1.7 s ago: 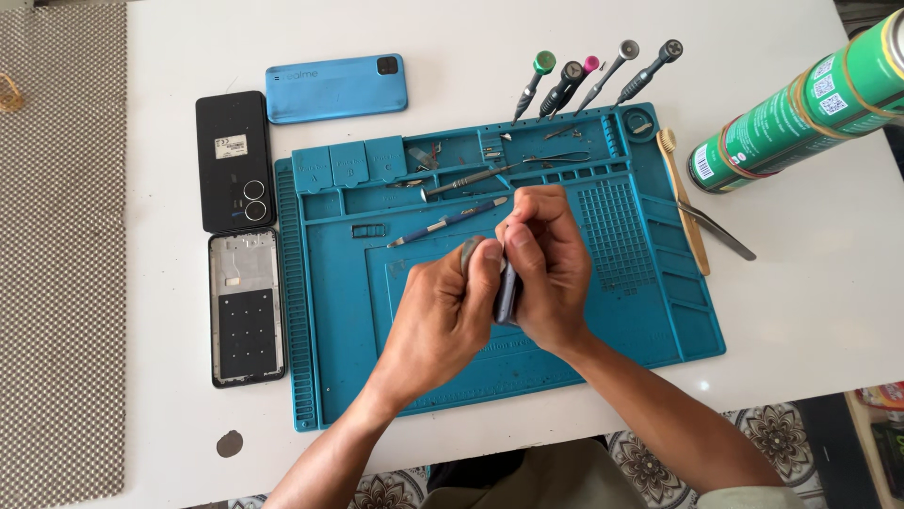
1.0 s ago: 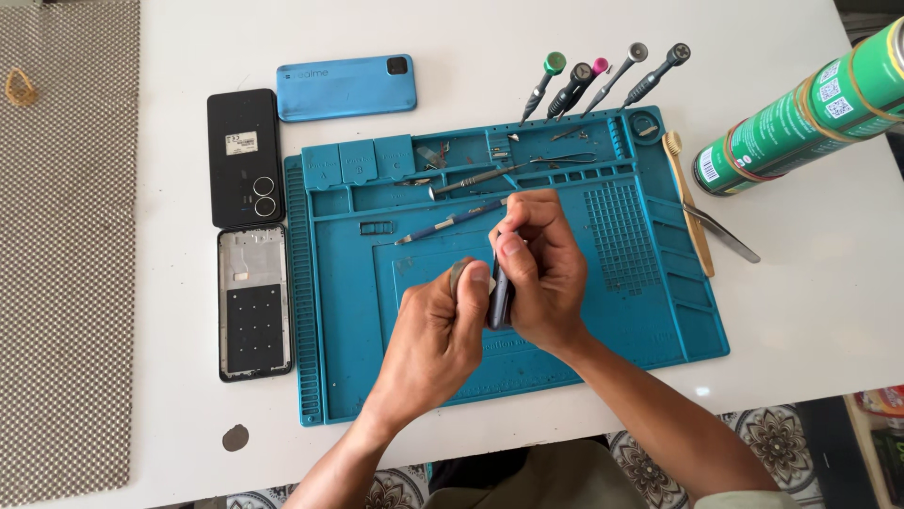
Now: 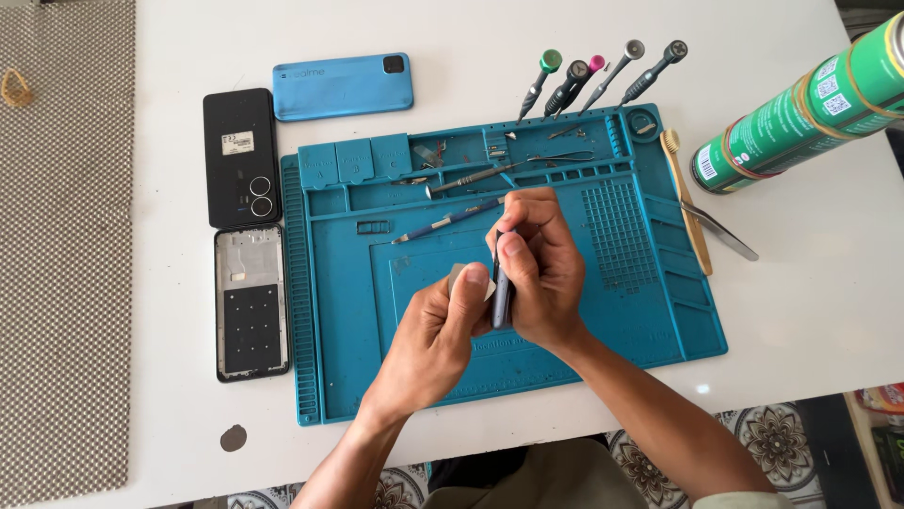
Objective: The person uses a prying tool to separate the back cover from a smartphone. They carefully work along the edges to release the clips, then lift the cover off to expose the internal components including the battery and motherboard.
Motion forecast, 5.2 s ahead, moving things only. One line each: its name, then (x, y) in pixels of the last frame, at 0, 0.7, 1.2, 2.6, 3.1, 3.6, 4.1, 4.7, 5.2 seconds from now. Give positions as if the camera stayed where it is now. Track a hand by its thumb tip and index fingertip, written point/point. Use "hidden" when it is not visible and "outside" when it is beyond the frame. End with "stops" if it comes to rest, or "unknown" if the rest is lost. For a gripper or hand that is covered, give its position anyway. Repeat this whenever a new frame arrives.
triangular metal prying pick: (469, 280) (477, 277) (491, 270) (462, 294) (462, 305) (459, 310) (453, 308) (475, 310) (473, 299)
left hand: (475, 270)/(477, 323) (491, 264)/(490, 312) (492, 254)/(484, 314) (474, 288)/(482, 339) (469, 299)/(479, 351) (468, 309)/(464, 361) (469, 304)/(467, 332) (458, 292)/(489, 343) (452, 282)/(478, 339)
right hand: (507, 238)/(501, 229) (517, 239)/(513, 227) (528, 238)/(518, 226) (487, 255)/(487, 242) (484, 261)/(487, 249) (482, 250)/(481, 241) (483, 242)/(482, 231) (496, 242)/(499, 230) (490, 251)/(493, 235)

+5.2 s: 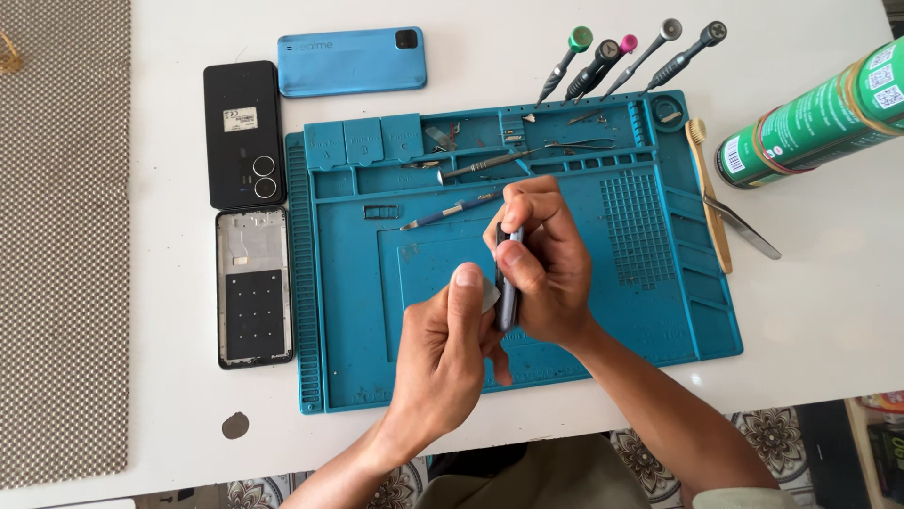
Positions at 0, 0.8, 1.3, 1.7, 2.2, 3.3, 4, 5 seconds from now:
smartphone body with battery: (501, 287) (502, 287) (499, 293) (480, 299) (481, 295) (484, 286) stops
blue-gray phone back cover: (510, 290) (511, 290) (506, 296) (487, 302) (488, 298) (491, 289) stops
triangular metal prying pick: (484, 293) (477, 284) (473, 286) (467, 300) (459, 286) (472, 288) (455, 276) (450, 291)
left hand: (463, 275)/(487, 334) (479, 274)/(484, 336) (493, 288)/(469, 347) (467, 275)/(459, 330) (475, 287)/(465, 317) (463, 264)/(463, 318) (478, 273)/(472, 315) (471, 282)/(479, 318)
right hand: (505, 243)/(508, 225) (510, 241)/(507, 224) (503, 242)/(496, 233) (481, 249)/(480, 235) (478, 246)/(479, 230) (487, 232)/(488, 223) (483, 226)/(481, 220) (484, 223)/(485, 219)

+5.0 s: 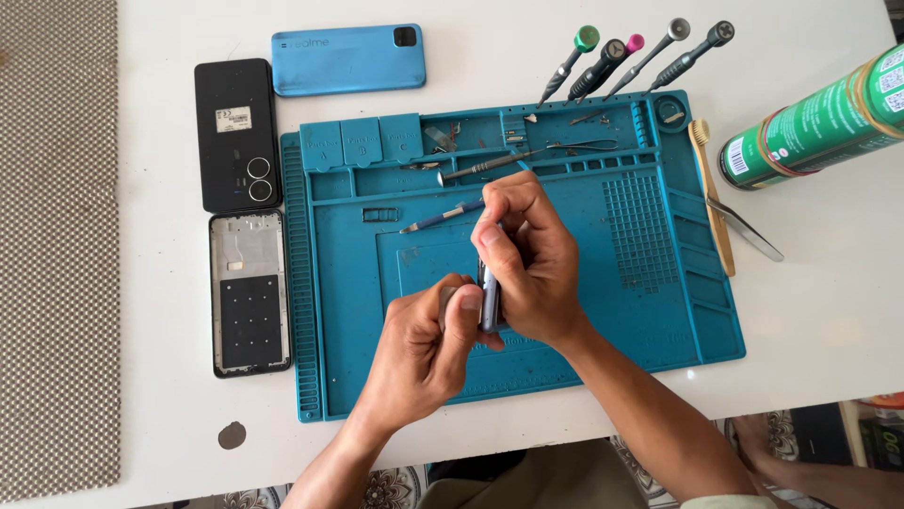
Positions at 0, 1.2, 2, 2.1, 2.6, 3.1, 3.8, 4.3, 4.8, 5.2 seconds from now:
smartphone body with battery: (484, 290) (485, 272) (476, 275) (475, 274) (475, 270) (476, 268) (484, 265) (483, 266) (490, 262) (499, 261)
blue-gray phone back cover: (492, 293) (492, 276) (484, 277) (482, 277) (482, 273) (485, 270) (492, 267) (492, 269) (504, 265) (515, 262)
triangular metal prying pick: (452, 300) (445, 311) (440, 321) (439, 321) (439, 324) (448, 328) (464, 335) (462, 335) (466, 311) (468, 292)
left hand: (474, 292)/(482, 327) (467, 294)/(471, 313) (458, 307)/(461, 314) (458, 304)/(461, 314) (460, 308)/(463, 313) (464, 306)/(467, 311) (477, 306)/(471, 313) (479, 306)/(474, 313) (500, 301)/(485, 312) (514, 312)/(486, 315)
right hand: (487, 229)/(488, 225) (485, 236)/(499, 211) (478, 239)/(490, 216) (477, 238)/(488, 215) (478, 235)/(487, 212) (480, 232)/(490, 216) (491, 230)/(499, 208) (490, 230)/(498, 210) (499, 227)/(504, 207) (505, 229)/(515, 203)

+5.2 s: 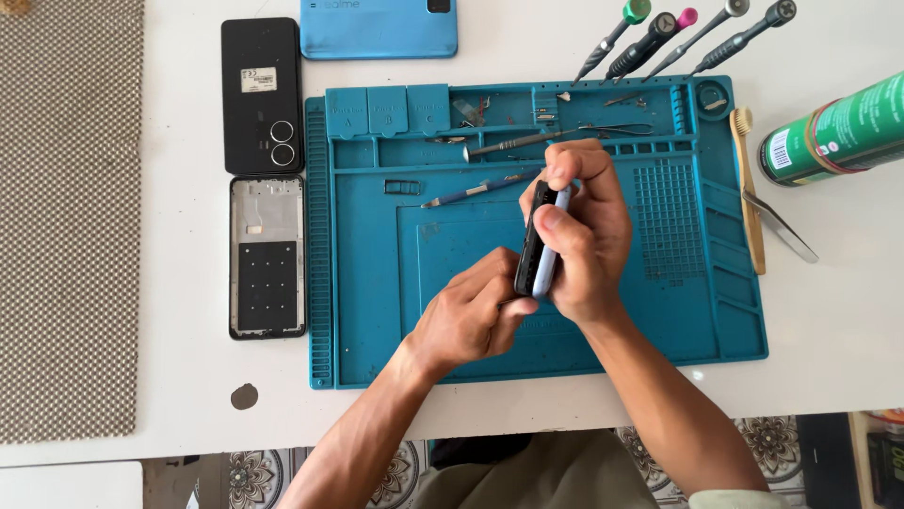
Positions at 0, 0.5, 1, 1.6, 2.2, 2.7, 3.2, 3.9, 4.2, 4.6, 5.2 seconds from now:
smartphone body with battery: (533, 245) (532, 252) (547, 236) (563, 210) (565, 213) (588, 208) (583, 212) (591, 207) stops
blue-gray phone back cover: (549, 247) (546, 261) (558, 245) (578, 214) (574, 217) (596, 212) (590, 215) (597, 211) stops
triangular metal prying pick: (496, 275) (501, 251) (516, 203) (547, 247) (546, 252) (428, 216) (556, 240) (567, 262) (562, 268) (554, 276) (549, 281)
left hand: (542, 299)/(512, 300) (523, 252)/(517, 262) (534, 204)/(534, 223) (546, 238)/(540, 258) (548, 242)/(546, 264) (453, 205)/(446, 195) (555, 236)/(561, 229) (570, 258)/(570, 246) (573, 271)/(568, 266) (568, 279)/(563, 274) (571, 293)/(563, 287)
right hand: (542, 211)/(555, 184) (566, 165)/(554, 165) (596, 157)/(546, 147) (620, 140)/(580, 111) (551, 158)/(577, 109) (576, 144)/(603, 101) (583, 137)/(606, 110) (599, 126)/(623, 102) (602, 118)/(622, 97) (607, 114)/(622, 97) (614, 114)/(627, 99)

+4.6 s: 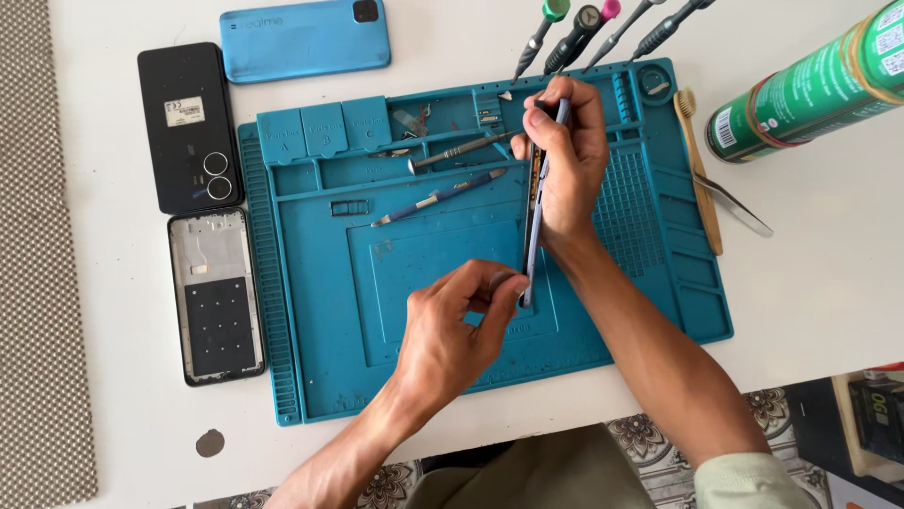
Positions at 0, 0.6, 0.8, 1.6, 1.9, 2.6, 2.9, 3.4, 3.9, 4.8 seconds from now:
triangular metal prying pick: (504, 283) (500, 289) (499, 291) (487, 266) (505, 286) hidden hidden hidden hidden (388, 268)
left hand: (518, 284)/(513, 280) (521, 298)/(515, 293) (518, 292)/(513, 291) (511, 271)/(495, 253) (506, 278)/(504, 273) (513, 297)/(508, 291) (514, 303)/(507, 294) (515, 300)/(508, 295) (507, 300)/(502, 293) (409, 238)/(411, 233)
right hand: (536, 116)/(549, 98) (544, 116)/(555, 100) (544, 121)/(555, 105) (533, 137)/(552, 111) (542, 130)/(559, 109) (558, 116)/(568, 102) (562, 117)/(573, 104) (561, 115)/(573, 105) (564, 116)/(580, 106) (572, 123)/(581, 105)

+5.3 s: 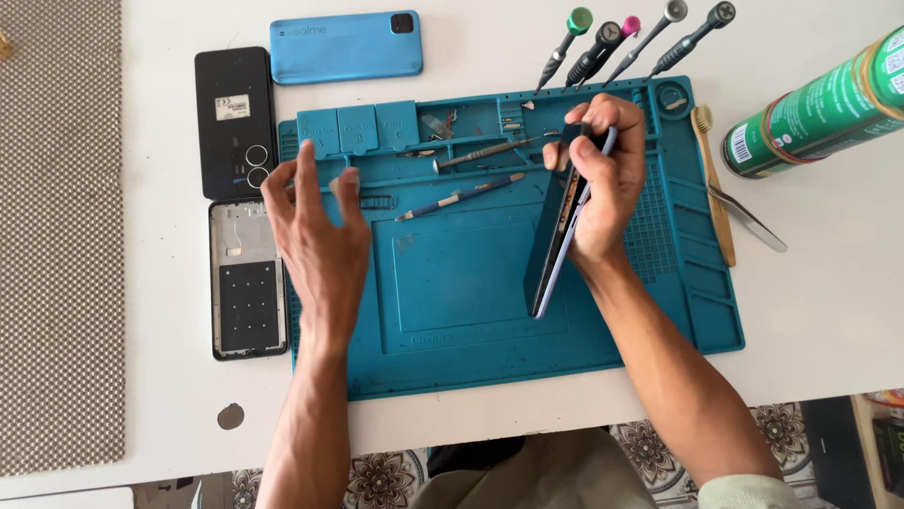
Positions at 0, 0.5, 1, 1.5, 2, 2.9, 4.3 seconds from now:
smartphone body with battery: (557, 219) (553, 232) (526, 219) (511, 219) (487, 211) (462, 226) (472, 270)
blue-gray phone back cover: (575, 223) (565, 235) (539, 221) (547, 211) (552, 197) (648, 191) (606, 251)
triangular metal prying pick: (376, 223) (342, 190) stops
left hand: (356, 174)/(324, 145) (554, 268)/(541, 151) (531, 258)/(506, 151) (519, 245)/(495, 151) (495, 218)/(487, 170) (481, 227)/(452, 213) (436, 166)/(431, 134)
right hand: (576, 147)/(594, 126) (552, 163)/(568, 134) (550, 263)/(532, 109) (549, 255)/(547, 122) (575, 230)/(561, 130) (654, 186)/(645, 146) (534, 282)/(524, 224)

